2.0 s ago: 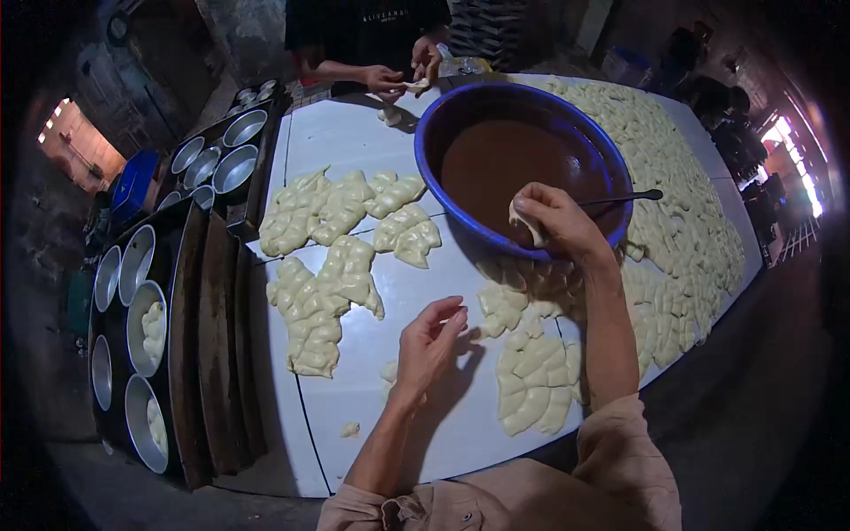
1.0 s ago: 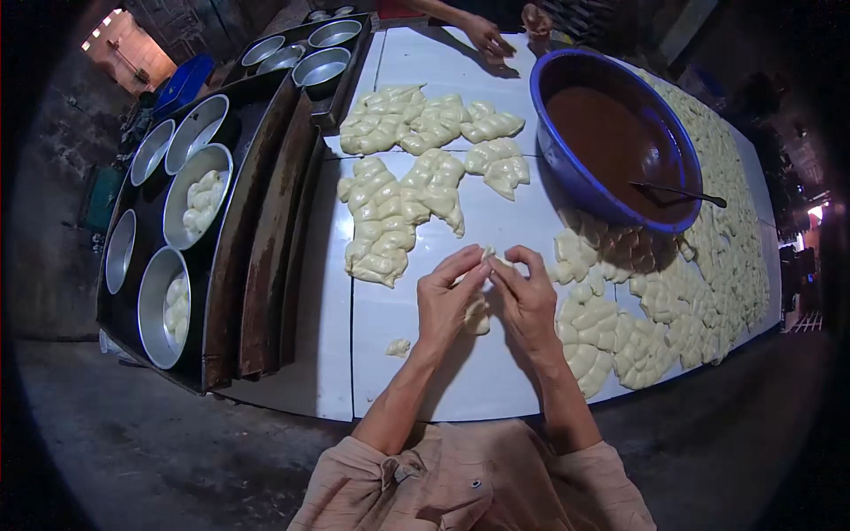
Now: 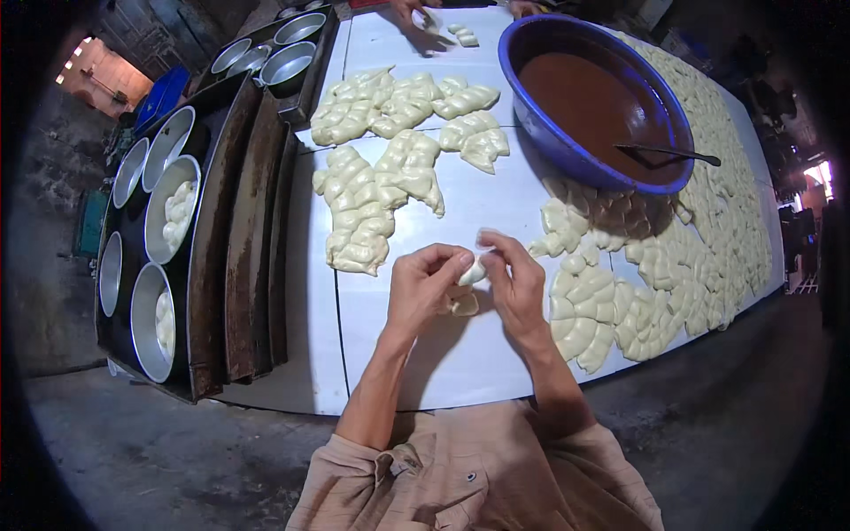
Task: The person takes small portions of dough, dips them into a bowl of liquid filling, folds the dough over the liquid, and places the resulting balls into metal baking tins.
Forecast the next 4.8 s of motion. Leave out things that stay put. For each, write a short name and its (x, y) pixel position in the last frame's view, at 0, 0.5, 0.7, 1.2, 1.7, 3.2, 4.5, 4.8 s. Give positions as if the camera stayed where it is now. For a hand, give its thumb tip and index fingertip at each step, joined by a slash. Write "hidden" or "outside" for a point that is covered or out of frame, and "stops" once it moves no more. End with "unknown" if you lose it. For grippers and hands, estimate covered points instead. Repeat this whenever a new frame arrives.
small filled dough ball: hidden hidden hidden hidden hidden (409, 137) (588, 152) (606, 166)
left hand: (467, 254)/(469, 257) (443, 272)/(440, 274) (438, 276)/(429, 268) (380, 223)/(371, 216) (338, 180)/(311, 170) (387, 163)/(355, 130) (549, 246)/(539, 223) (576, 212)/(577, 207)
right hand: (477, 256)/(485, 241) (478, 263)/(480, 263) (477, 249)/(484, 249) (443, 203)/(453, 187) (343, 156)/(354, 144) (419, 132)/(408, 118) (589, 153)/(590, 151) (612, 135)/(608, 142)

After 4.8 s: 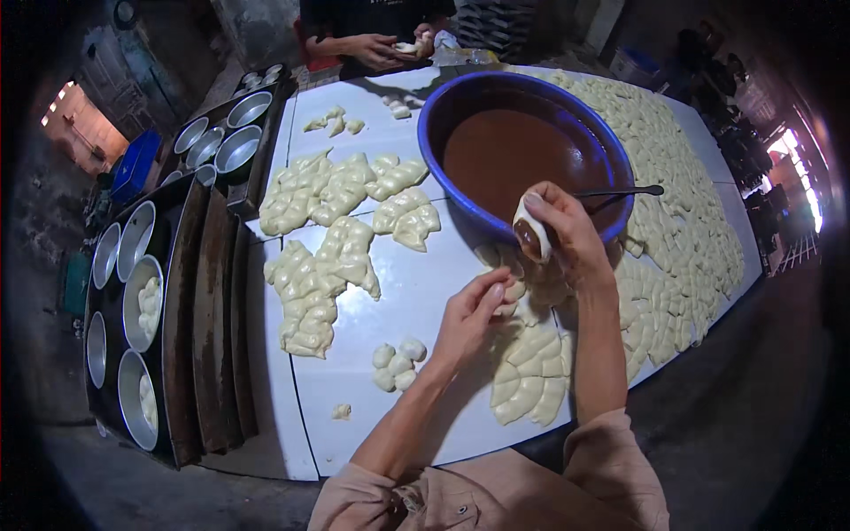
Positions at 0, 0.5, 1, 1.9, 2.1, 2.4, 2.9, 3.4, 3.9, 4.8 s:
small filled dough ball: (531, 231) (452, 317) (427, 342) (460, 352) (441, 359) (429, 360) hidden hidden hidden hidden
cluster of dough balls: (397, 365) (397, 365) (397, 365) (397, 365) (397, 365) (397, 365) (404, 362) (406, 363) (103, 364) (107, 342)
left hand: (503, 282)/(511, 272) (443, 316)/(444, 303) (423, 321)/(429, 315) (428, 327)/(428, 316) (417, 337)/(417, 331) (412, 336)/(411, 328) (406, 381)/(384, 340) (417, 374)/(392, 337) (123, 389)/(84, 338) (94, 371)/(79, 349)
right hand: (534, 198)/(533, 205) (454, 332)/(454, 304) (433, 360)/(430, 334) (464, 354)/(468, 346) (448, 359)/(451, 350) (435, 355)/(438, 352) (422, 343)/(425, 326) (415, 357)/(408, 338) (109, 348)/(105, 316) (82, 309)/(83, 298)

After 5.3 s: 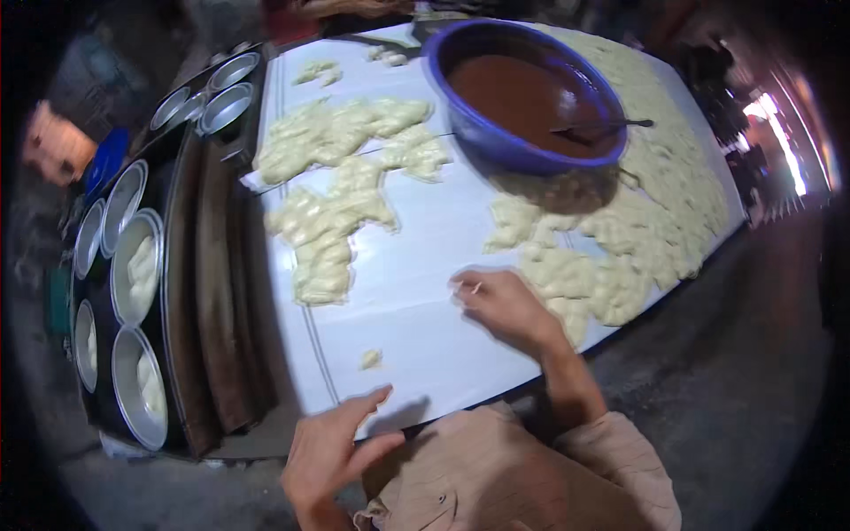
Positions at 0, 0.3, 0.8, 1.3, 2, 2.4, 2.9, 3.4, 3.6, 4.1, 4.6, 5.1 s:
small filled dough ball: hidden hidden hidden hidden (534, 213) (546, 209) (549, 210) (591, 224) (575, 213) (556, 216) (553, 141) (533, 131)
left hand: (397, 443)/(379, 393) (487, 273)/(472, 253) (493, 206)/(467, 190) (496, 211)/(474, 197) (515, 218)/(516, 189) (519, 218)/(515, 194) (533, 221)/(528, 207) (529, 227)/(530, 210) (554, 243)/(535, 192) (558, 220)/(510, 167) (540, 218)/(505, 185) (502, 224)/(494, 217)
right hand: (457, 293)/(454, 281) (549, 268)/(546, 263) (521, 218)/(535, 216) (516, 197)/(529, 204) (526, 216)/(537, 209) (548, 203)/(545, 201) (544, 212)/(544, 207) (581, 226)/(576, 218) (585, 220)/(570, 201) (546, 223)/(551, 204) (564, 123)/(557, 127) (527, 130)/(528, 137)

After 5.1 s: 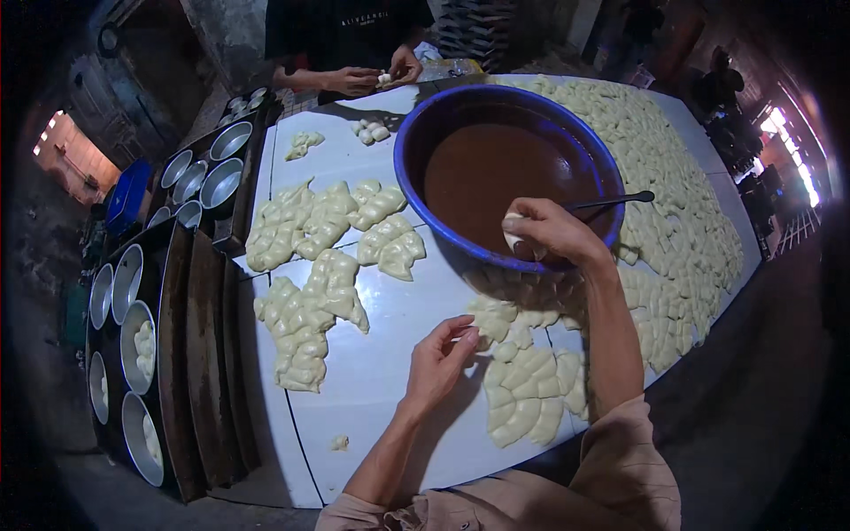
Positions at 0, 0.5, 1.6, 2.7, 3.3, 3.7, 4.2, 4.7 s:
small filled dough ball: (515, 230) (465, 340) (414, 399) (398, 411) stops
small filled dough ball: hidden hidden hidden (541, 416) (541, 434) (557, 472) (409, 354) (436, 344)
left hand: (475, 330)/(473, 318) (447, 335)/(459, 329) (408, 393)/(421, 382) (502, 424)/(512, 405) (522, 420)/(533, 406) (521, 428)/(537, 400) (391, 355)/(383, 330) (414, 350)/(418, 338)
right hand: (508, 229)/(512, 233) (476, 341)/(475, 320) (417, 383)/(426, 382) (549, 412)/(563, 411) (536, 441)/(542, 436) (574, 470)/(573, 454) (425, 345)/(419, 340) (430, 341)/(430, 331)

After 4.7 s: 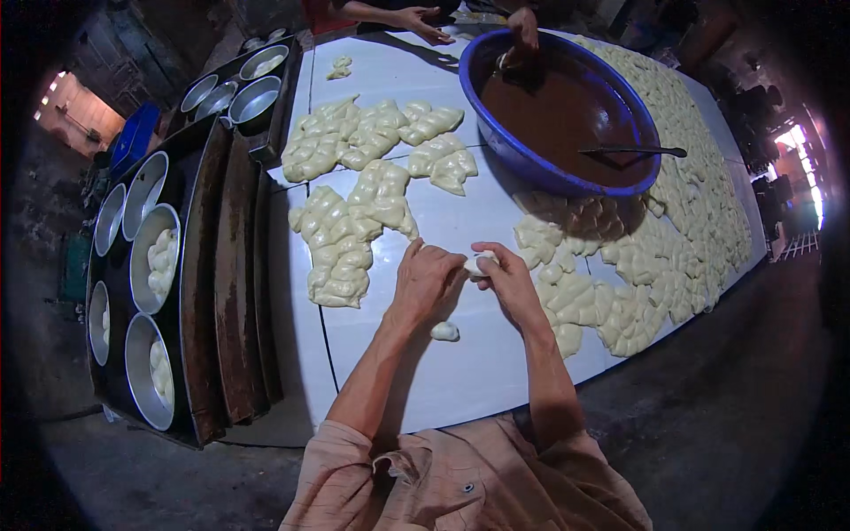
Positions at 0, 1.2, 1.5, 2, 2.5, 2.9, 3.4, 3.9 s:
small filled dough ball: (479, 264) (534, 255) (556, 197) (553, 152) (492, 245) (456, 272) (448, 272) (445, 298)
left hand: (456, 270)/(461, 258) (537, 266)/(508, 207) (544, 257)/(517, 213) (499, 262)/(496, 250) (470, 249)/(476, 244) (448, 259)/(443, 249) (437, 273)/(444, 263) (441, 288)/(446, 283)
right hand: (475, 260)/(472, 252) (522, 260)/(525, 240) (574, 178)/(567, 171) (550, 149)/(549, 155) (500, 251)/(497, 224) (458, 274)/(457, 260) (444, 280)/(452, 264) (448, 301)/(453, 282)

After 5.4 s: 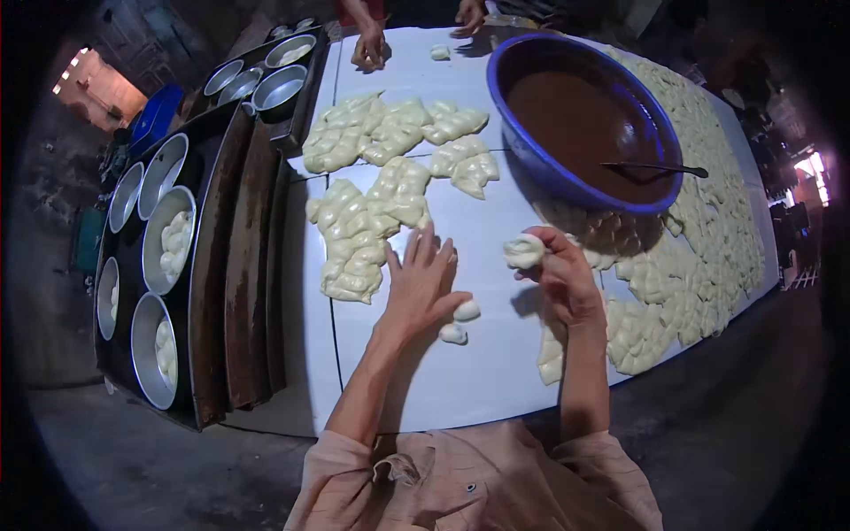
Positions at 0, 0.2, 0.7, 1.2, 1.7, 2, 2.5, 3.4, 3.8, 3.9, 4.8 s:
small filled dough ball: (523, 251) (513, 269) (568, 267) (589, 175) (581, 195) (507, 253) (463, 262) (468, 292) (449, 304) (446, 307) (462, 313)
left hand: (471, 284)/(458, 243) (515, 290)/(503, 251) (584, 283)/(554, 207) (528, 255)/(522, 236) (547, 227)/(551, 219) (487, 250)/(495, 245) (461, 255)/(455, 247) (466, 287)/(468, 271) (432, 287)/(445, 286) (424, 288)/(432, 288) (446, 310)/(428, 298)
right hand: (547, 256)/(532, 236) (516, 267)/(510, 250) (568, 258)/(569, 244) (584, 166)/(586, 167) (578, 163)/(575, 168) (522, 249)/(518, 236) (473, 265)/(473, 251) (472, 281)/(480, 267) (455, 304)/(452, 284) (454, 308)/(452, 292) (452, 281)/(461, 252)

